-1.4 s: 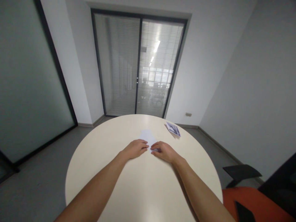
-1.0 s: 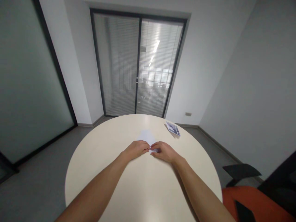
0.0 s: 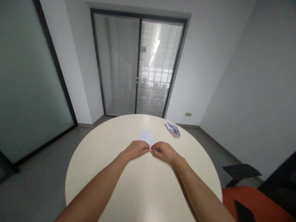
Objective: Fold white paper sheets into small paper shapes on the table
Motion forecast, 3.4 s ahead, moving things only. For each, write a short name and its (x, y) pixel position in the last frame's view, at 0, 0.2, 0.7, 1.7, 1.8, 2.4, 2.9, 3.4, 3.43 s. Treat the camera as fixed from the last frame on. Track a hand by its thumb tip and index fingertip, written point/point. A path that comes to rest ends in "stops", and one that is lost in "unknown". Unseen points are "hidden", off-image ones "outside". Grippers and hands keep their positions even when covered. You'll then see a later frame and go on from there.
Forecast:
folded white paper sheet: (148, 139) (148, 139) (147, 138) (151, 141) (151, 141) (154, 145) (156, 151) stops
left hand: (150, 150)/(150, 150) (150, 149)/(149, 149) (149, 148)/(149, 149) (149, 152)/(149, 146) (149, 153)/(149, 146) (147, 152)/(150, 146) (147, 156)/(151, 150) (148, 160)/(152, 152) (148, 160)/(152, 152)
right hand: (154, 151)/(150, 151) (154, 151)/(150, 149) (153, 150)/(150, 146) (154, 154)/(150, 153) (154, 154)/(149, 150) (154, 150)/(151, 149) (164, 144)/(163, 142) (165, 143)/(164, 141) (165, 143)/(164, 141)

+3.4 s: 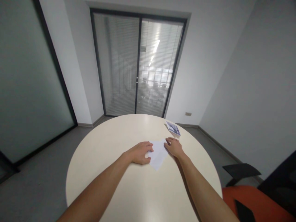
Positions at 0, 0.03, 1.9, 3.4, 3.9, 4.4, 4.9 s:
folded white paper sheet: (158, 153) (158, 153) (150, 144) (152, 140) stops
left hand: (149, 160)/(153, 152) (149, 160)/(153, 152) (141, 144)/(142, 146) (143, 144)/(144, 142) (139, 142)/(143, 139) (137, 142)/(143, 138) (140, 143)/(146, 142)

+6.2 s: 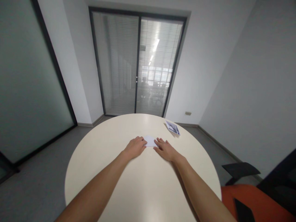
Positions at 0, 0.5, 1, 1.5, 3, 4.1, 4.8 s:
left hand: (145, 146)/(147, 145) (145, 146)/(147, 145) (145, 146)/(146, 145) (146, 145)/(145, 146) (146, 142)/(146, 129) (141, 138)/(147, 136) (143, 139)/(147, 139)
right hand: (154, 148)/(154, 140) (152, 149)/(151, 141) (152, 149)/(151, 141) (152, 148)/(148, 144) (162, 137)/(158, 135) (158, 140)/(155, 136) (154, 143)/(153, 136)

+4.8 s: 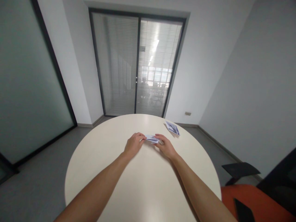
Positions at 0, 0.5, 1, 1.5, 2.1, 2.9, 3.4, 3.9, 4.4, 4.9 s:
folded white paper sheet: (152, 139) (150, 141) (150, 142) (150, 146) (152, 150) (151, 148) stops
left hand: (143, 140)/(147, 139) (143, 142)/(146, 142) (144, 144)/(146, 145) (147, 149)/(148, 147) (149, 153)/(151, 149) (146, 149)/(148, 147) (147, 150)/(147, 146) (146, 150)/(147, 146) (146, 148)/(147, 146) (147, 150)/(148, 146)
right hand: (154, 143)/(153, 137) (153, 146)/(149, 143) (150, 151)/(146, 149) (152, 152)/(148, 143) (152, 154)/(151, 142) (152, 156)/(151, 141) (152, 153)/(153, 141) unknown

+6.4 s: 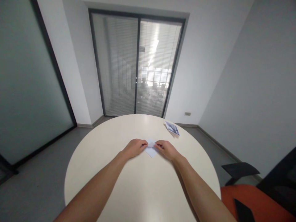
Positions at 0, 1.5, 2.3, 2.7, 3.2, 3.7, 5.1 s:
folded white paper sheet: (151, 147) (151, 152) (150, 152) (150, 151) (150, 152) (151, 153) (153, 137)
left hand: (147, 145)/(149, 146) (145, 145)/(146, 143) (146, 147)/(147, 145) (144, 145)/(149, 140) (145, 146)/(147, 148) (147, 148)/(147, 148) (144, 138)/(145, 138)
right hand: (154, 145)/(154, 148) (156, 147)/(150, 145) (155, 148)/(158, 148) (155, 145)/(156, 145) (155, 143)/(160, 149) (154, 145)/(157, 143) (155, 144)/(158, 132)

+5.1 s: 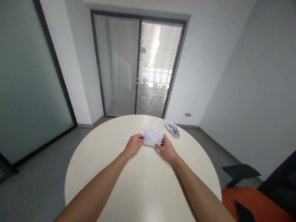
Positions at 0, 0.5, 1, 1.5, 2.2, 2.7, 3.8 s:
folded white paper sheet: (153, 138) (151, 143) (151, 145) stops
left hand: (144, 139)/(145, 139) (142, 143)/(145, 143) (143, 148)/(148, 147) (144, 146)/(145, 147) (143, 146)/(146, 137) (143, 146)/(147, 139) (146, 148)/(149, 147)
right hand: (155, 145)/(158, 132) (161, 145)/(156, 143) (159, 149)/(154, 147) (156, 146)/(155, 146) (157, 145)/(154, 142) (157, 146)/(154, 139) (154, 149)/(149, 148)

